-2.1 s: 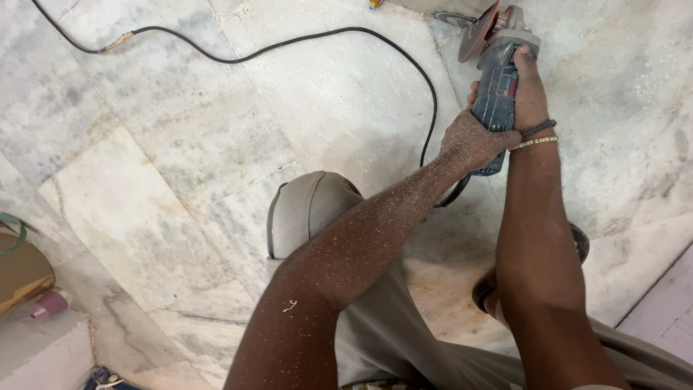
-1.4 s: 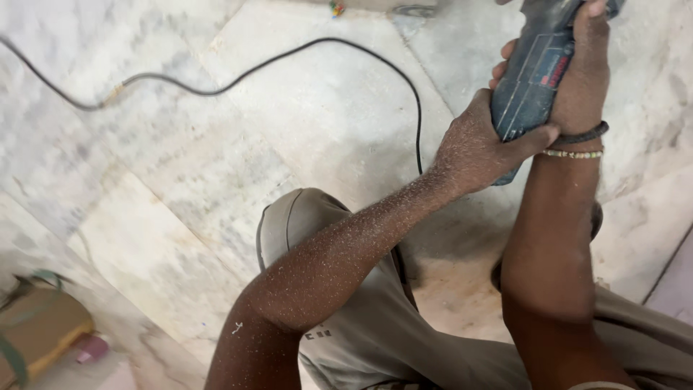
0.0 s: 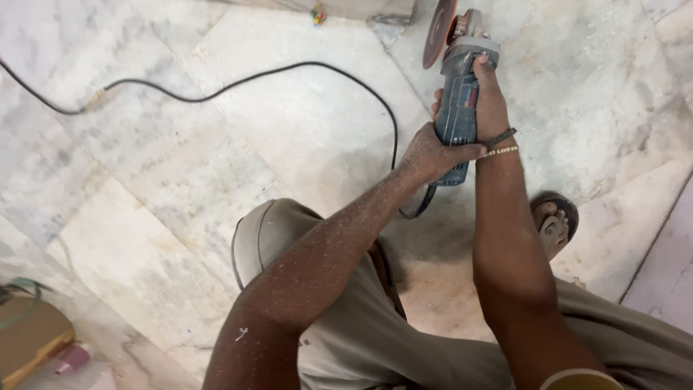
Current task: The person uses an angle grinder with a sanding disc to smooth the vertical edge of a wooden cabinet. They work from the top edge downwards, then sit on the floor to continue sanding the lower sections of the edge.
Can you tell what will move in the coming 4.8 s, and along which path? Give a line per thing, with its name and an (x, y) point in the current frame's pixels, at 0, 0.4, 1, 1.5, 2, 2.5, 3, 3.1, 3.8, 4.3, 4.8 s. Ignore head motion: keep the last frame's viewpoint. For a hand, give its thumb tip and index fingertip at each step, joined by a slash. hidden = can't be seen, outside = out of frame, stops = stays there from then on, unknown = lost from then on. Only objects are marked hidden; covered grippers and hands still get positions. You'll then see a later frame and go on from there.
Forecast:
blue corded angle grinder with sanding disc: (459, 91) (461, 83) (460, 81) (461, 80) (464, 69) (492, 57) (485, 73) (477, 79) (450, 84) stops
left hand: (484, 157)/(457, 144) (484, 150)/(451, 136) (483, 145)/(453, 128) (484, 142)/(454, 128) (490, 140)/(455, 129) (514, 144)/(473, 122) (508, 155)/(467, 131) (498, 155)/(462, 136) (476, 149)/(446, 137) (476, 145)/(442, 131) (474, 143)/(443, 131)
right hand: (487, 60)/(452, 76) (488, 49)/(451, 70) (483, 45)/(449, 64) (484, 44)/(451, 66) (489, 32)/(455, 53) (536, 8)/(480, 35) (526, 28)/(475, 47) (509, 40)/(468, 55) (471, 51)/(438, 70) (473, 45)/(439, 67) (472, 43)/(441, 64)

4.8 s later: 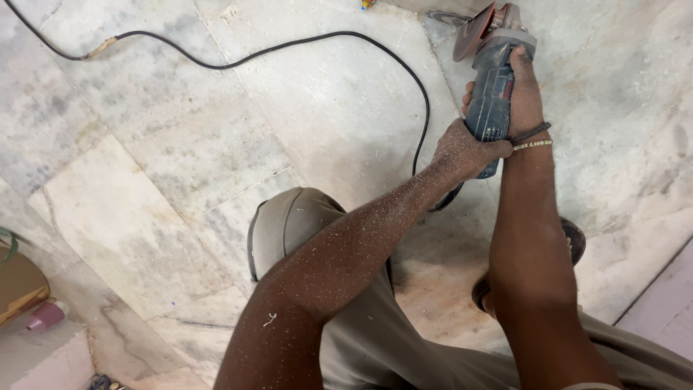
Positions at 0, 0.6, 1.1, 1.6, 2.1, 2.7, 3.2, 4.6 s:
blue corded angle grinder with sanding disc: (493, 85) (524, 71) (636, 94) (660, 155) (568, 124) (495, 101) (520, 87) (498, 99)
left hand: (510, 155)/(473, 136) (538, 155)/(491, 130) (602, 159)/(556, 144) (433, 28)/outside (504, 143)/(487, 165) (505, 169)/(489, 162) (527, 185)/(493, 157) (512, 172)/(483, 158)
right hand: (527, 48)/(483, 65) (575, 26)/(512, 49) outside/(636, 62) outside/(648, 138) (630, 102)/(561, 104) (523, 65)/(483, 86) (572, 48)/(508, 66) (530, 67)/(491, 80)

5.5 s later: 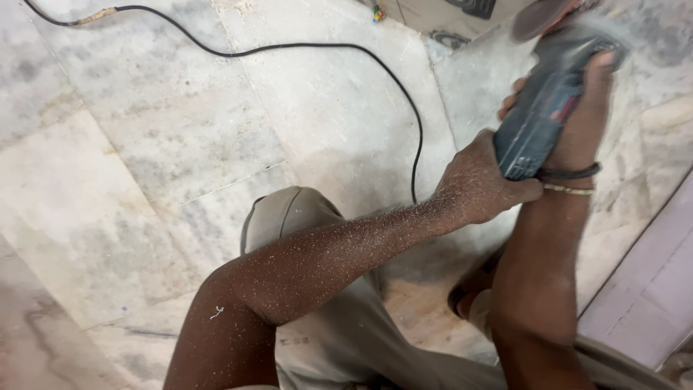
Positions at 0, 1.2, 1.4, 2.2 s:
blue corded angle grinder with sanding disc: (547, 92) (652, 46) (635, 43) (641, 31)
left hand: (536, 194)/(495, 155) (448, 16)/(421, 24) (450, 11)/(423, 20) outside
right hand: (613, 71)/(540, 75) outside/(640, 25) outside/(624, 27) outside/(632, 7)

